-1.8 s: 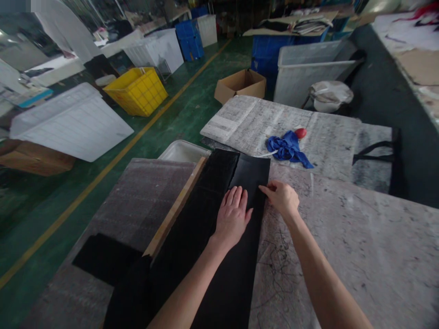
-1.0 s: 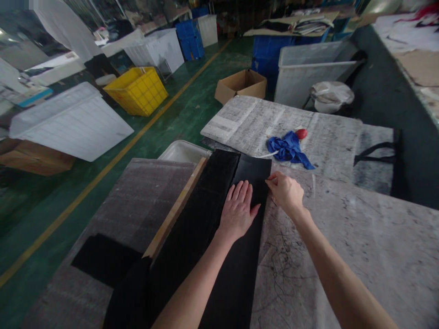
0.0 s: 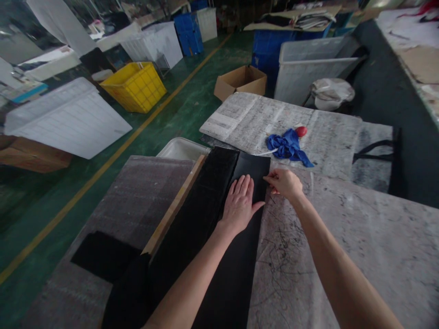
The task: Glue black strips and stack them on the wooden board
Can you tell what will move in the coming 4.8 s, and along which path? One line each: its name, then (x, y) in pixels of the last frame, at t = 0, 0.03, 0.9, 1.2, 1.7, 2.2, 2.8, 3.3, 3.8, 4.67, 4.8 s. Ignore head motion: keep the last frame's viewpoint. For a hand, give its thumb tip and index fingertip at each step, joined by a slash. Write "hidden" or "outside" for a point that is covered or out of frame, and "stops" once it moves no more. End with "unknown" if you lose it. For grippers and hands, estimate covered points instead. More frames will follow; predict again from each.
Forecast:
long black strip: (238, 247) (238, 247) (238, 249) (238, 248) (238, 249) (237, 251) (236, 255) (236, 257) (233, 263) (233, 273) (233, 274)
left hand: (262, 201)/(251, 181) (263, 201)/(252, 180) (262, 204)/(251, 183) (262, 204)/(252, 183) (261, 204)/(255, 185) (261, 207)/(255, 188) (256, 208)/(253, 194) (254, 210)/(252, 195) (254, 214)/(252, 197) unknown
right hand: (265, 178)/(267, 181) (265, 177)/(267, 181) (264, 177)/(267, 181) (264, 177)/(267, 181) (262, 184)/(269, 182) (263, 184)/(269, 182) (262, 184)/(269, 182) (262, 184)/(269, 179) (263, 190)/(266, 192) stops

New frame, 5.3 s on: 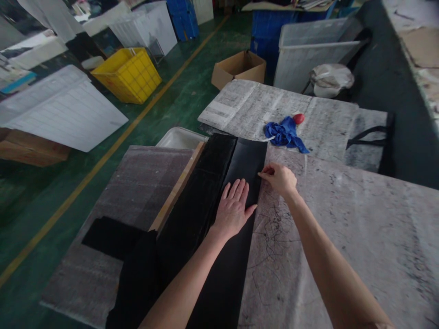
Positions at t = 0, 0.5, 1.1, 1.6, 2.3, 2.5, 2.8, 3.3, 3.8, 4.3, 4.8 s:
right hand: (260, 174)/(264, 174) (261, 176)/(262, 176) (261, 176)/(262, 175) (256, 178)/(262, 175) (257, 179)/(262, 176) (257, 178)/(262, 175) (257, 179)/(262, 175) (259, 176)/(264, 173) (243, 186)/(237, 178) stops

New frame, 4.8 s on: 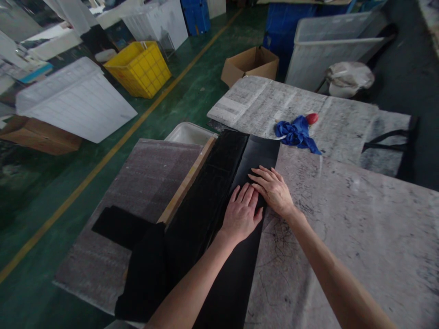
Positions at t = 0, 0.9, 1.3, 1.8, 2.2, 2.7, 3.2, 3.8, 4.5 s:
right hand: (254, 184)/(248, 175) (267, 184)/(268, 185) (267, 184)/(269, 185) (263, 185)/(270, 190) (264, 185)/(270, 191) (265, 182)/(269, 179) (267, 182)/(271, 186) (267, 183)/(272, 183) (266, 183)/(271, 181)

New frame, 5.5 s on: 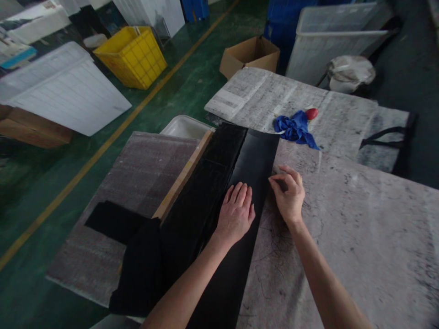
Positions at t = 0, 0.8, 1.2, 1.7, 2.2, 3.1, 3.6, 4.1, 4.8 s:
long black strip: (234, 245) (234, 244) (233, 245) (233, 245) (233, 244) (233, 245) (233, 245) (234, 241) (236, 235)
right hand: (272, 179)/(272, 179) (263, 180)/(266, 180) (263, 181)/(266, 180) (264, 180)/(266, 180) (268, 178)/(268, 179) (268, 178)/(268, 179) (269, 178)/(268, 179) (261, 180)/(264, 179) (262, 180)/(265, 179)

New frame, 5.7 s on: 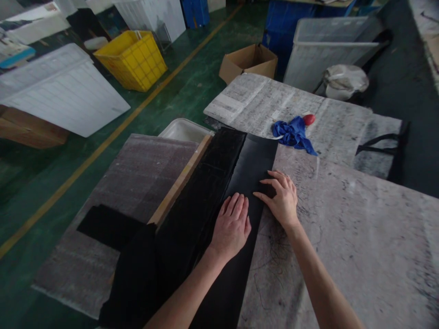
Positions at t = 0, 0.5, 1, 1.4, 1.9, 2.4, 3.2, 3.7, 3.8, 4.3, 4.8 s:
long black strip: (233, 244) (233, 246) (232, 248) (233, 249) (233, 251) (233, 251) (232, 252) stops
right hand: (254, 192)/(262, 183) (254, 191)/(262, 183) (256, 189)/(262, 183) (255, 190)/(262, 183) (256, 189)/(262, 183) (272, 183)/(273, 182) (263, 207)/(260, 200) (264, 205)/(260, 200) (263, 205)/(261, 199) (259, 201)/(261, 198) (260, 199)/(261, 198)

